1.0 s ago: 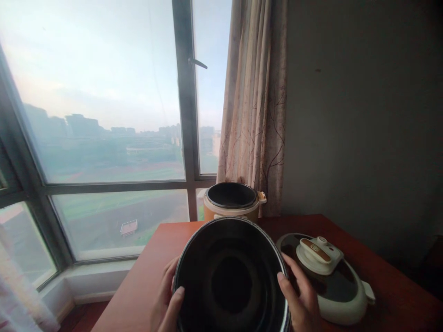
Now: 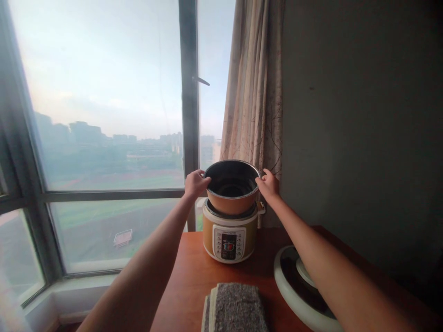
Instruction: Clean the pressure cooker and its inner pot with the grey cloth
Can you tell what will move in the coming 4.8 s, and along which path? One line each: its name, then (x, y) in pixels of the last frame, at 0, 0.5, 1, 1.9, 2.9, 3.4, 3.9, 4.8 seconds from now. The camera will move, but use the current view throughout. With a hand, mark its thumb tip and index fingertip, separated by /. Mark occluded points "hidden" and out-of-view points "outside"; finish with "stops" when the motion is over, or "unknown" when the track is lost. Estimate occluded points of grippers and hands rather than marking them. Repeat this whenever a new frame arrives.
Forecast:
dark metal inner pot: (233, 186) (232, 195) (231, 205) (232, 214) (235, 221) stops
gold and white pressure cooker body: (230, 235) (230, 235) (230, 235) (230, 250) (232, 264) stops
white and brown cooker lid: (310, 285) (310, 285) (310, 285) (310, 285) (310, 285) (310, 285) (320, 284) (329, 268)
left hand: (208, 179)/(205, 173) (209, 192)/(210, 187) (209, 206)/(208, 205) (207, 212)/(208, 211) (206, 216)/(208, 213) (199, 207)/(199, 209) (200, 214)/(204, 210) (199, 216)/(202, 210)
right hand: (258, 179)/(263, 168) (254, 192)/(253, 190) (249, 204)/(252, 204) (257, 213)/(254, 212) (290, 235)/(286, 233) (302, 253)/(309, 256) (305, 259)/(310, 257) (320, 234)/(321, 235)

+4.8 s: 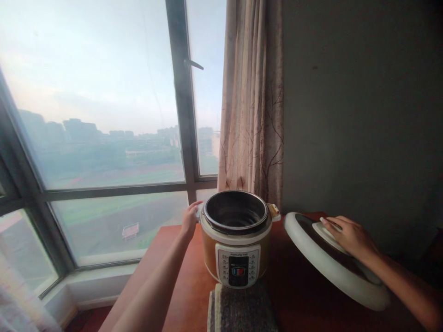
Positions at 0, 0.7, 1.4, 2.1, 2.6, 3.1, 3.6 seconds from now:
white and brown cooker lid: (335, 255) (241, 199) (234, 210) stops
right hand: (322, 221)/(323, 222) (233, 173)/(241, 174) (221, 186)/(230, 186) (224, 186)/(231, 186) (222, 186)/(231, 187) (223, 188)/(230, 189) (266, 190)/(264, 190)

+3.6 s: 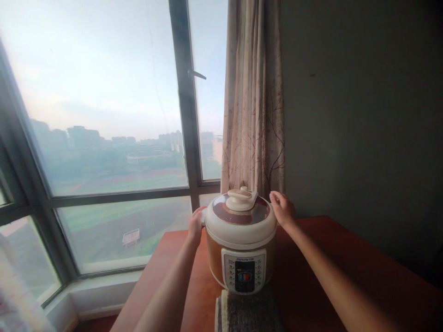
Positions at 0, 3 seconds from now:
gold and white pressure cooker body: (241, 261) (314, 276)
left hand: (204, 213)/(207, 208) (230, 305)/(238, 296)

